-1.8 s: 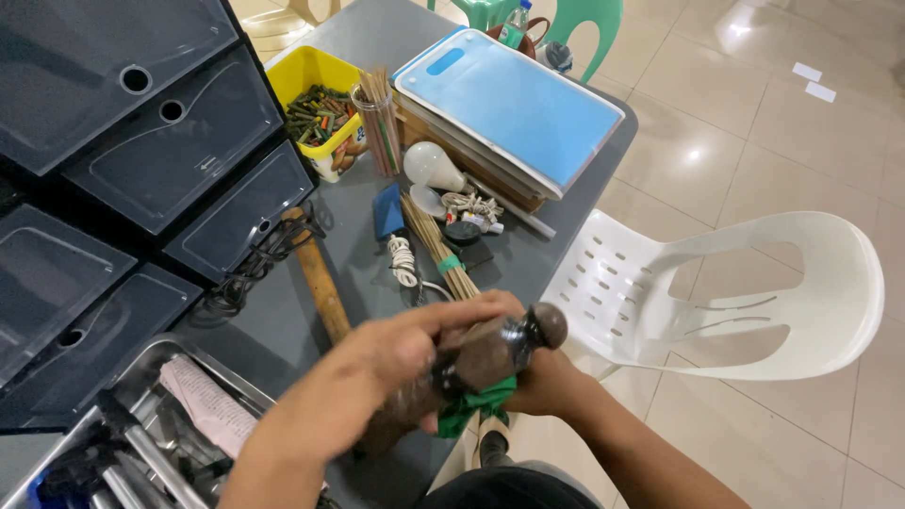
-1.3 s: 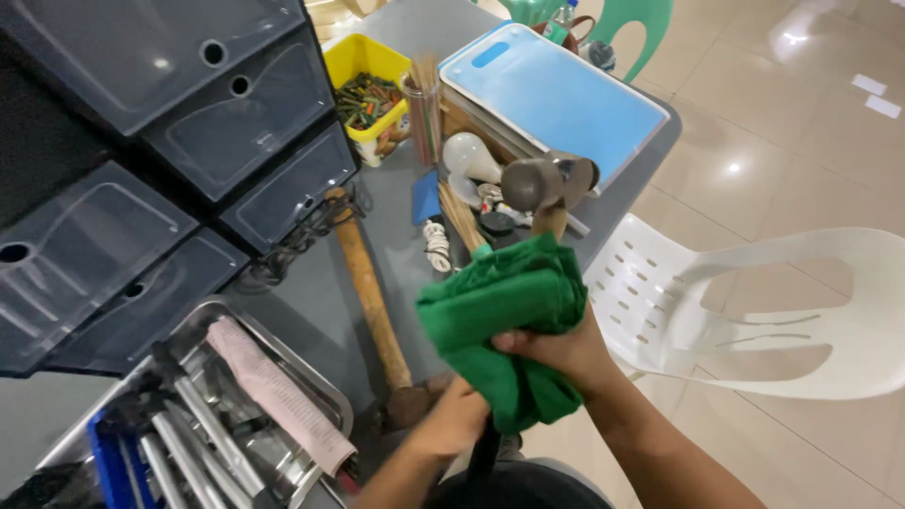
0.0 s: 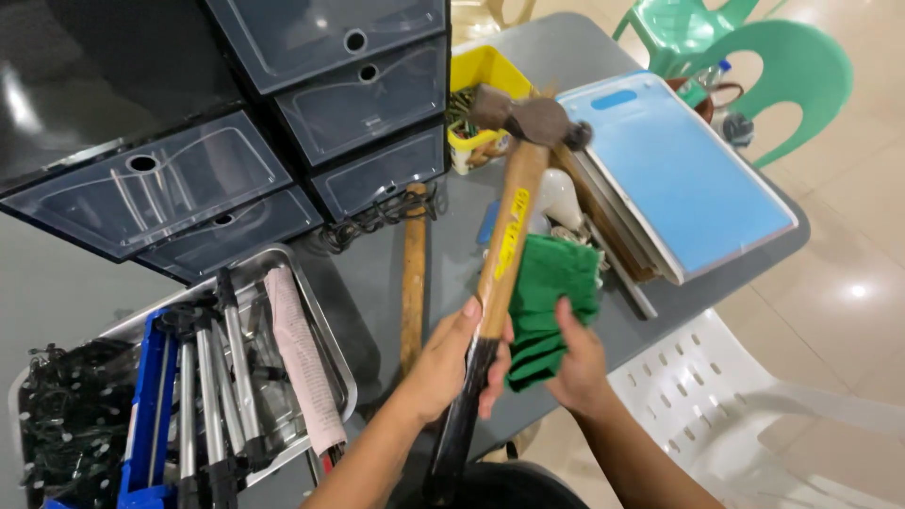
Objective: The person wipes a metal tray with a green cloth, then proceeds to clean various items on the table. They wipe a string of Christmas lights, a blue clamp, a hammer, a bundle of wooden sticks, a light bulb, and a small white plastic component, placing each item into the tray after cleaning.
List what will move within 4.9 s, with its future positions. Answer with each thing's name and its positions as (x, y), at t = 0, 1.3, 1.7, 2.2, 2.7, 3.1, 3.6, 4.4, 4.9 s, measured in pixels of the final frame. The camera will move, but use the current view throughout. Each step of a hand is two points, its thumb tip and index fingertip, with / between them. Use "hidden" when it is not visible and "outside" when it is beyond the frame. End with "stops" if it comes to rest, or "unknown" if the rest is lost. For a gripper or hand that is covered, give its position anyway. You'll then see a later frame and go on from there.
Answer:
green cloth: (552, 304) (287, 383) (311, 376) (374, 355) (503, 346) (592, 346) (563, 370) (610, 386) (749, 456)
hammer with black grip and yellow label: (498, 290) (317, 339) (287, 385) (273, 381) (276, 366) stops
large wooden-handled hammer: (413, 290) (413, 290) (413, 290) (413, 290) (413, 299) (437, 292) (445, 251) (474, 308) (551, 396)
left hand: (469, 298)/(506, 337) outside/(316, 478) (289, 502)/(287, 477) (296, 457)/(266, 470) (420, 320)/(433, 307) (428, 333)/(444, 329) (452, 318)/(471, 311) (499, 354)/(517, 323) (503, 394)/(494, 364)
right hand: (561, 302)/(528, 292) (297, 352)/(288, 338) (286, 376)/(298, 360) (358, 342)/(369, 322) (496, 343)/(498, 332) (590, 333)/(587, 329) (566, 354)/(559, 352) (635, 389)/(613, 349) (818, 430)/(743, 352)

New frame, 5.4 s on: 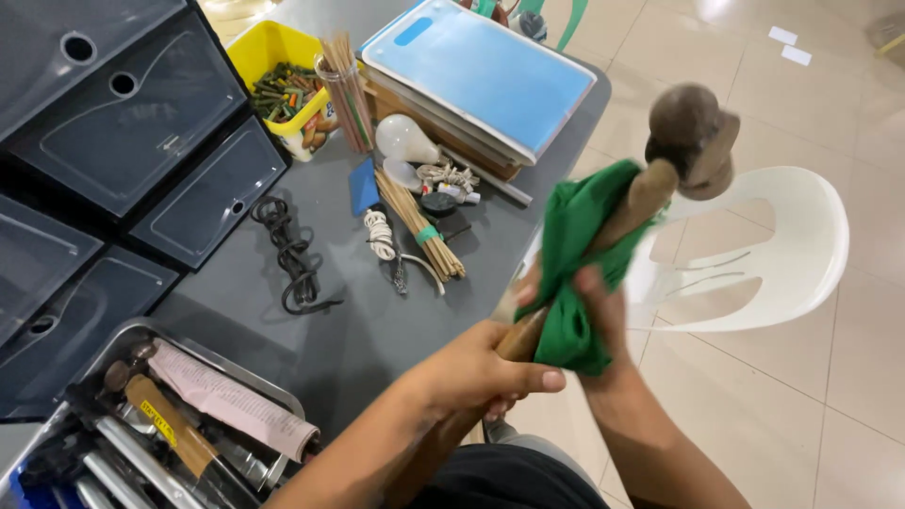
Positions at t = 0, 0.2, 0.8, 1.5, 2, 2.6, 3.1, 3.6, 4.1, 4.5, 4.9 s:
green cloth: (583, 262) (582, 259) (646, 196) (510, 265) (557, 236) (455, 341) (509, 407) (381, 501) outside outside outside
large wooden-handled hammer: (552, 297) (559, 292) (627, 253) (532, 193) (580, 185) (404, 315) (376, 357) (212, 483) outside outside outside
left hand: (556, 373)/(533, 373) (542, 390)/(533, 374) (539, 493)/(531, 464) (529, 407)/(509, 366) (440, 275)/(472, 220) (370, 265)/(387, 259) (286, 299)/(307, 329) (70, 431)/(94, 438) outside outside outside
right hand: (597, 267)/(550, 252) (573, 271)/(546, 250) (668, 245)/(608, 236) (488, 289)/(491, 247) (538, 252)/(547, 201) (454, 375)/(443, 312) (497, 437)/(479, 388) outside/(336, 479) outside outside outside

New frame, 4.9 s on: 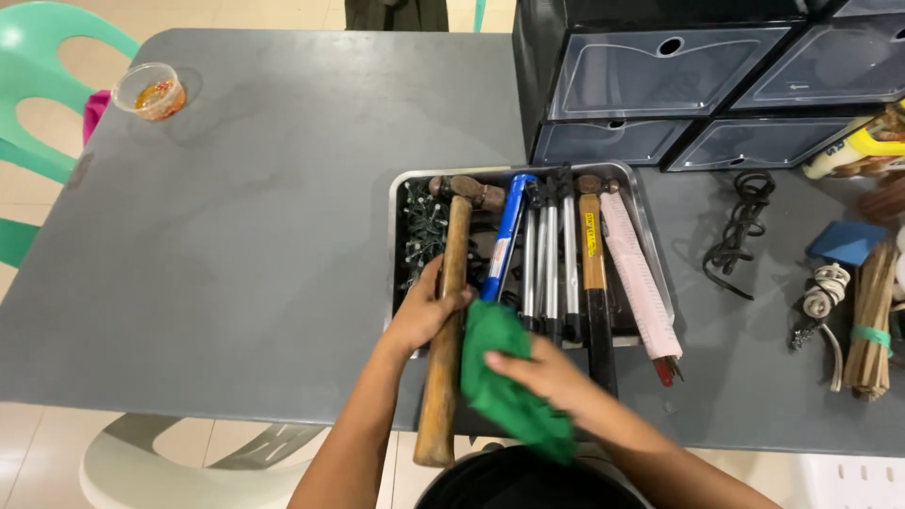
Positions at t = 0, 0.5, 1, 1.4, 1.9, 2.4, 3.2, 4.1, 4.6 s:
green cloth: (509, 379) (673, 317) outside outside outside outside (678, 306) (811, 338) outside
large wooden-handled hammer: (448, 314) (491, 295) stops
bundled black cord: (738, 230) (738, 230) (738, 230) (731, 214) outside outside (651, 232) (583, 256) (583, 256)
bundle of wooden sticks with green band: (873, 318) (873, 318) (873, 318) (873, 318) (873, 318) (873, 318) (873, 318) (873, 318) (845, 312)
left hand: (468, 294)/(448, 254) (605, 320)/(588, 263) (867, 379)/(852, 346) (724, 257)/(704, 217) outside/(897, 295) (891, 314)/outside (662, 256)/(634, 268) (808, 352)/(817, 311) (876, 370)/(823, 316)
right hand: (491, 357)/(483, 349) (708, 294)/(637, 285) outside outside outside/(895, 239) outside/(897, 249) (674, 298)/(659, 306) (819, 318)/(763, 296) outside

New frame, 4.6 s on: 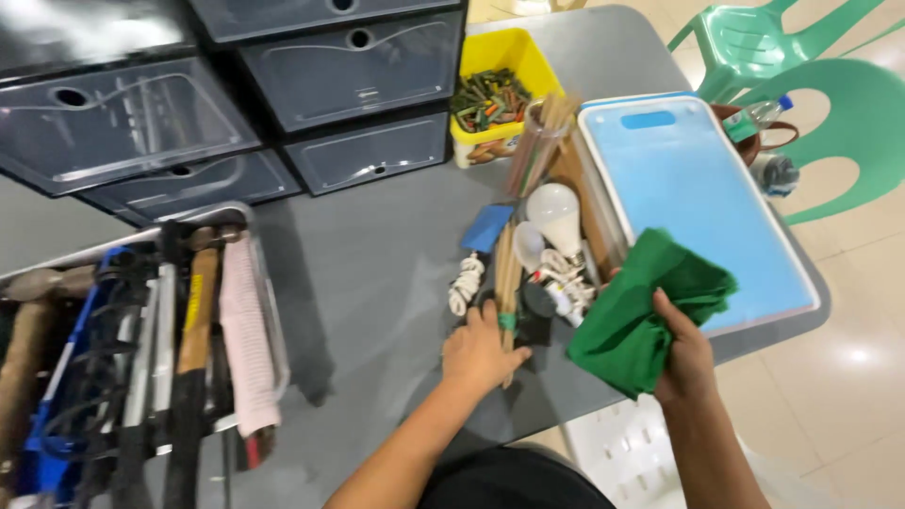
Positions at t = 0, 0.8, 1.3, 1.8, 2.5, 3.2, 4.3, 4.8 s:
green cloth: (648, 311) (520, 279) (495, 235) (546, 160) (502, 270) (493, 272) (307, 324) (529, 354)
bundle of wooden sticks with green band: (506, 294) (473, 285) (496, 301) (498, 284) (478, 282) (472, 280) (240, 292) (251, 296)
small flat brown block: hidden hidden hidden hidden hidden hidden (521, 315) (560, 308)
left hand: (528, 348)/(490, 303) (506, 343)/(489, 306) (534, 360)/(510, 320) (524, 360)/(509, 338) (521, 343)/(500, 311) (521, 359)/(519, 357) (240, 381)/(187, 356) (469, 386)/(475, 340)
right hand: (657, 292)/(622, 274) (509, 296)/(491, 290) (492, 237)/(478, 218) (544, 133)/(517, 124) (476, 255)/(450, 246) (453, 288)/(448, 266) (292, 300)/(296, 297) (532, 327)/(518, 318)

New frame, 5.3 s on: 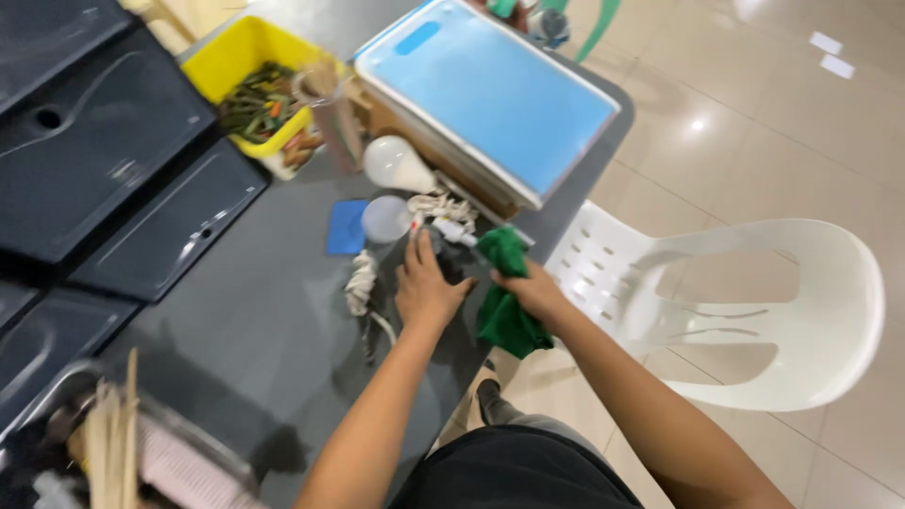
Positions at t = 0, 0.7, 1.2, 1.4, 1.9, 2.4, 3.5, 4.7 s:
green cloth: (509, 294) (476, 321) (443, 348) (434, 347) (329, 437) outside (240, 475) (511, 218)
bundle of wooden sticks with green band: (110, 452) (110, 452) (110, 452) (110, 452) (110, 452) (110, 452) (78, 481) outside
small flat brown block: (452, 266) (439, 286) (409, 332) (407, 354) (254, 486) outside hidden hidden
white light bulb: (397, 164) (397, 164) (397, 164) (397, 164) (397, 164) (397, 164) (397, 164) (391, 183)
left hand: (471, 283)/(423, 229) (442, 307)/(407, 269) (408, 316)/(400, 287) (398, 342)/(392, 309) (234, 460)/(239, 447) outside outside (418, 178)/(356, 184)
right hand: (494, 273)/(498, 269) (467, 295)/(463, 300) (434, 331)/(437, 330) (424, 337)/(427, 328) (305, 406)/(292, 412) outside (221, 481)/(222, 466) (503, 207)/(495, 195)

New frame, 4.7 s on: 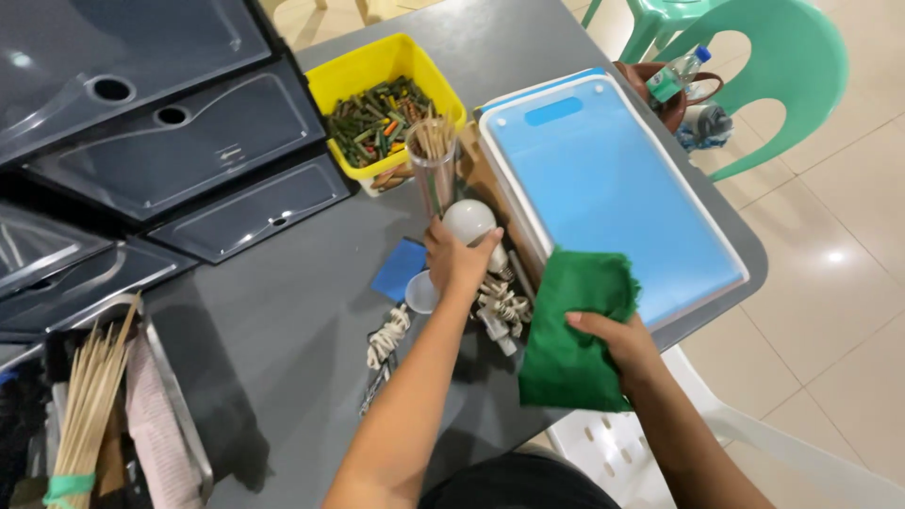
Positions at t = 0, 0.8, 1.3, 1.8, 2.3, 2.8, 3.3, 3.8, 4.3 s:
green cloth: (577, 328) (472, 294) (366, 384) (348, 393) (276, 388) outside (12, 431) (78, 435) (411, 390)
white light bulb: (471, 228) (432, 330) (332, 406) (284, 399) (236, 455) outside outside outside outside
left hand: (500, 234)/(436, 213) (436, 345)/(407, 291) (319, 389)/(287, 327) (260, 406)/(251, 358) (162, 470)/(189, 427) outside outside outside (311, 438)/(299, 393)
right hand: (575, 317)/(571, 293) (477, 285)/(456, 272) (387, 338)/(332, 347) (344, 369)/(335, 344) (265, 375)/(244, 388) (42, 463)/(39, 497) outside/(7, 407) (68, 448)/(82, 423) (415, 379)/(415, 357)

